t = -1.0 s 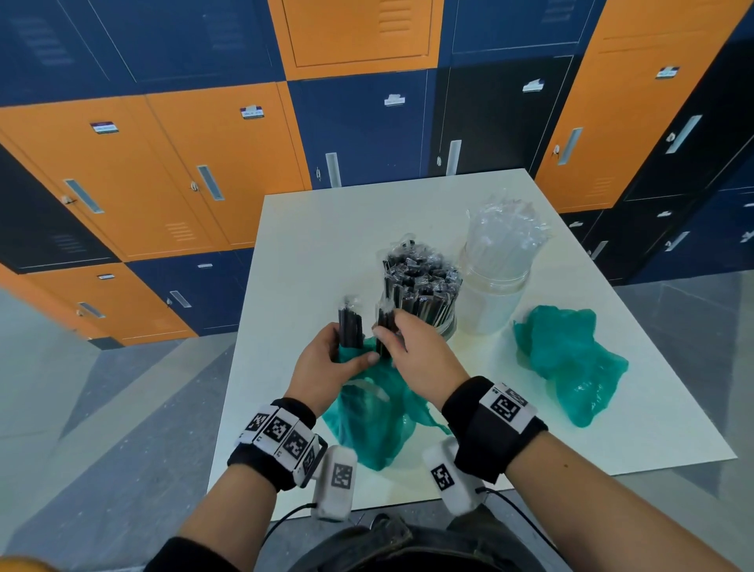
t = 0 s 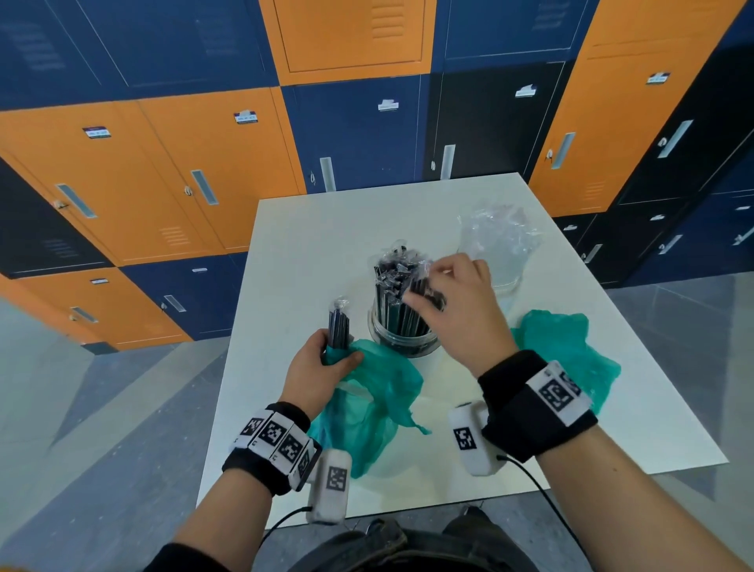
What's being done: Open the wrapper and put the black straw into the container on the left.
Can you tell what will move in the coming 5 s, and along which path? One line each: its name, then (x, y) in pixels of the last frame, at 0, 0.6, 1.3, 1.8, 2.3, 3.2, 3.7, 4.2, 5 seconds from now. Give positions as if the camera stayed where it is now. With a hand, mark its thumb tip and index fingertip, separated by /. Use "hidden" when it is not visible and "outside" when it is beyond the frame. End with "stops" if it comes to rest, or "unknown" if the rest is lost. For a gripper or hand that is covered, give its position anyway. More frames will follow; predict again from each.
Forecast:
green plastic bag: (368, 401) (365, 400) (350, 414) (358, 425) (358, 417) (367, 402) (368, 401) (371, 400) (371, 409)
bunch of wrapped black straws: hidden hidden hidden hidden (364, 327) (438, 255) hidden hidden hidden
bunch of wrapped black straws: (338, 328) (333, 326) (326, 336) (340, 342) (337, 335) (344, 330) (344, 329) (347, 327) (397, 318)
left hand: (359, 351)/(348, 340) (356, 347)/(345, 336) (350, 359)/(339, 345) (353, 372)/(344, 359) (357, 359)/(347, 349) (360, 354)/(346, 343) (358, 354)/(345, 343) (358, 352)/(348, 341) (366, 353)/(356, 351)
right hand: (408, 293)/(423, 298) (401, 321)/(394, 280) (380, 368)/(371, 356) (341, 357)/(344, 355) (357, 329)/(356, 323) (438, 233)/(428, 230) (405, 296)/(393, 260) (411, 318)/(411, 283) (388, 303)/(396, 314)

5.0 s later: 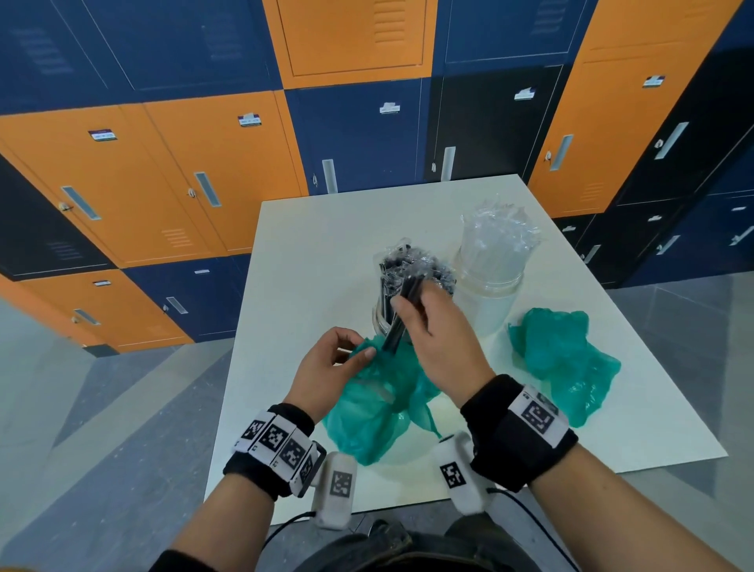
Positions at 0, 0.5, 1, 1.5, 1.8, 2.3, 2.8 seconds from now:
green plastic bag: (377, 403) (375, 405) (380, 404) (381, 403) (359, 407) (353, 398) (361, 424)
bunch of wrapped black straws: (403, 314) (476, 241) hidden hidden hidden hidden hidden
left hand: (372, 349)/(362, 347) (364, 335)/(364, 347) (371, 334)/(370, 348) (371, 340)/(370, 344) (353, 336)/(351, 338) (361, 389)/(347, 382) (361, 374)/(344, 378)
right hand: (394, 299)/(402, 310) (488, 209)/(479, 215) (409, 292)/(416, 244) (405, 305)/(399, 276) (361, 350)/(375, 321) (366, 337)/(359, 329) (363, 420)/(364, 398)

